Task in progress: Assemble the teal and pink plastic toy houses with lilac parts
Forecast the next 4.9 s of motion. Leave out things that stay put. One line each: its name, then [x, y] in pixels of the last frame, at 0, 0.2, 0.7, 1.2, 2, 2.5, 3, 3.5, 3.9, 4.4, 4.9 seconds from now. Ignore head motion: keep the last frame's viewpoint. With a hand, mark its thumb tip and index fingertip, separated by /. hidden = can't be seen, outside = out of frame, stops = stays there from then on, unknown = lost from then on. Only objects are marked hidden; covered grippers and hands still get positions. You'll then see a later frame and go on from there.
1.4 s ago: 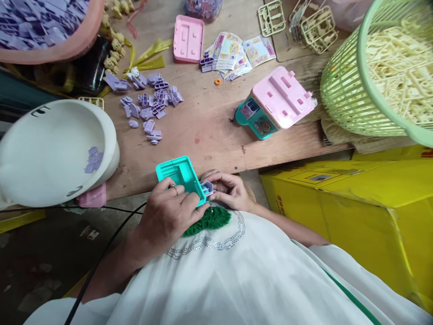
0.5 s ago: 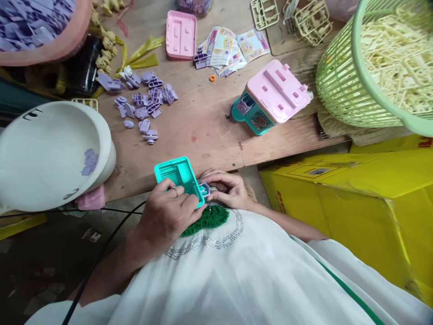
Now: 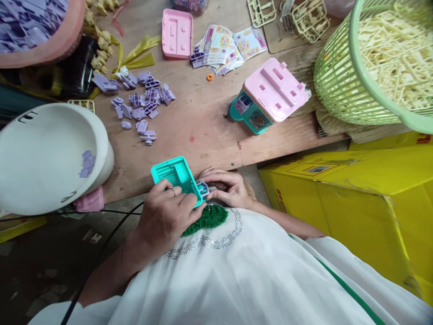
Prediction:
teal toy house body: [176, 180] [175, 180] [178, 168] [184, 169] [181, 148] [174, 145] [179, 151] [181, 156] stops
lilac house panel with sticker: [202, 189] [202, 189] [205, 179] [211, 179] [172, 155] [163, 156] [167, 153] hidden hidden hidden hidden
left hand: [205, 196]/[191, 212] [203, 195]/[189, 211] [206, 190]/[185, 205] [209, 195]/[190, 210] unknown
right hand: [206, 200]/[199, 184] [206, 199]/[198, 184] [208, 194]/[196, 174] [210, 197]/[202, 172] [171, 167]/[168, 155] [161, 171]/[151, 164] [172, 171]/[154, 157] [163, 164]/[144, 162] [164, 161]/[145, 157] [165, 164]/[159, 164] [160, 160]/[160, 171]

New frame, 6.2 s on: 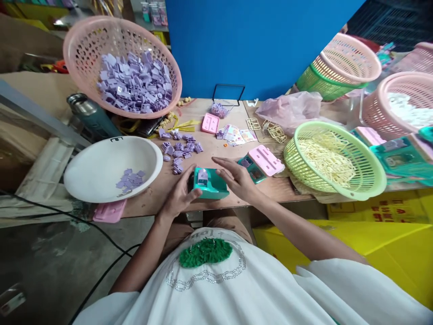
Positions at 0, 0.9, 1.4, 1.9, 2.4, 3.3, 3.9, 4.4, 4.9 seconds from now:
tiny lilac piece: hidden hidden hidden hidden hidden [205, 153] [207, 195] [203, 191] [209, 173]
left hand: [202, 184]/[199, 165] [186, 182]/[183, 171] [187, 182]/[186, 173] [190, 183]/[188, 173] [189, 181]/[188, 172] [189, 183]/[186, 170] [204, 196]/[201, 193] [199, 189]/[203, 192] [224, 187]/[200, 170]
right hand: [214, 169]/[206, 160] [217, 104]/[219, 100] [222, 102]/[221, 101] [224, 99]/[222, 100] [220, 103]/[218, 103] [206, 148]/[207, 148] [215, 204]/[199, 202] [210, 195]/[206, 199] [208, 172]/[211, 175]

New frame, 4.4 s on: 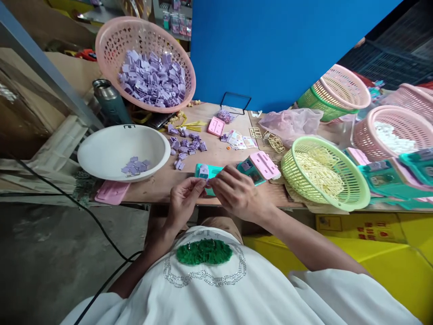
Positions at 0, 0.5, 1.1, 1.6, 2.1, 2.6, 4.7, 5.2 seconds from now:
tiny lilac piece: [207, 181] [212, 169] [209, 169] [209, 170] hidden hidden hidden hidden
left hand: [205, 179]/[206, 184] [224, 184]/[204, 166] [224, 183]/[204, 167] [224, 184]/[205, 166] [224, 184]/[204, 166] [224, 185]/[205, 166] [216, 187]/[202, 167] [214, 183]/[200, 167]
right hand: [214, 185]/[210, 189] [212, 168]/[214, 171] [207, 170]/[212, 173] [212, 169]/[214, 172] [209, 170]/[213, 172] [205, 171]/[212, 172] unknown

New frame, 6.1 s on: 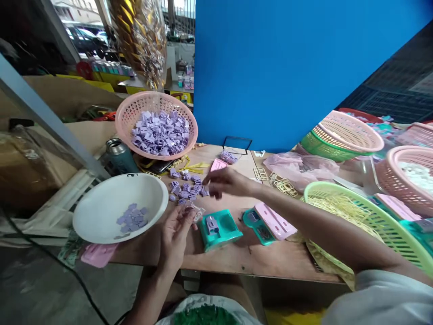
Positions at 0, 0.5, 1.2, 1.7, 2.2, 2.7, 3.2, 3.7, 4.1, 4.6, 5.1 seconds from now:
teal toy house body: [219, 229] [219, 229] [219, 229] [219, 229] [217, 232] [214, 227] [215, 225] [206, 230] [200, 227] [212, 223] [207, 228]
clear plastic window piece: [196, 213] [184, 228] [184, 224] [206, 232] [239, 285] [233, 227] [232, 226] stops
small yellow toy figure: hidden hidden [228, 226] [226, 232] [221, 228] [218, 225] [217, 228] [216, 222] [216, 227] [222, 226] [219, 222]
left hand: [197, 211]/[195, 208] [179, 224]/[183, 214] [184, 227]/[181, 209] [206, 236]/[198, 224] [231, 255]/[234, 232] [214, 241]/[220, 228] [221, 236]/[217, 228] [218, 218]/[209, 220] [218, 215]/[210, 217] [222, 238]/[226, 221] [222, 235]/[229, 223]
right hand: [203, 190]/[202, 193] [183, 159]/[182, 156] [227, 224]/[228, 226] [219, 237]/[218, 228] [244, 283]/[238, 263] [229, 229]/[236, 220] [229, 232]/[235, 223] [227, 227]/[231, 222] stops

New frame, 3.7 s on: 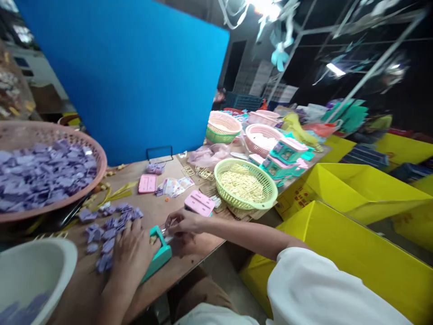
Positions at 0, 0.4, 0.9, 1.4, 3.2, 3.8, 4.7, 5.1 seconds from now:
teal toy house body: [154, 254] [146, 256] [156, 243] [153, 252] [140, 260] [155, 248] [161, 250] [161, 250]
left hand: [153, 235]/[146, 243] [151, 232]/[145, 240] [159, 252]/[159, 233] [158, 250]/[163, 233] [153, 252]/[166, 230] [162, 254]/[155, 232] [160, 255]/[156, 229] [159, 256]/[161, 229]
right hand: [164, 238]/[167, 230] [163, 237]/[166, 230] [160, 241]/[166, 232] [157, 240]/[165, 234] [162, 235]/[168, 233] [156, 240]/[163, 235] stops

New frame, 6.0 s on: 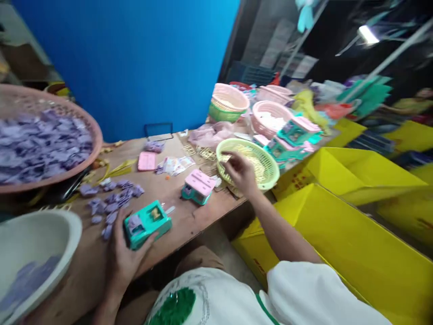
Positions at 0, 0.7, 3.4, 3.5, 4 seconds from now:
teal toy house body: [147, 225] [151, 221] hidden [159, 219] [159, 219]
lilac house panel with sticker: [134, 223] [139, 219] hidden [153, 236] [153, 236]
small yellow toy figure: [156, 213] [159, 210] hidden [149, 222] [149, 222]
printed picture card: hidden hidden [173, 153] [168, 152] [144, 183]
right hand: [218, 163]/[217, 157] [229, 154]/[227, 156] [177, 147]/[176, 146] [170, 147]/[173, 147] [145, 184]/[157, 181]

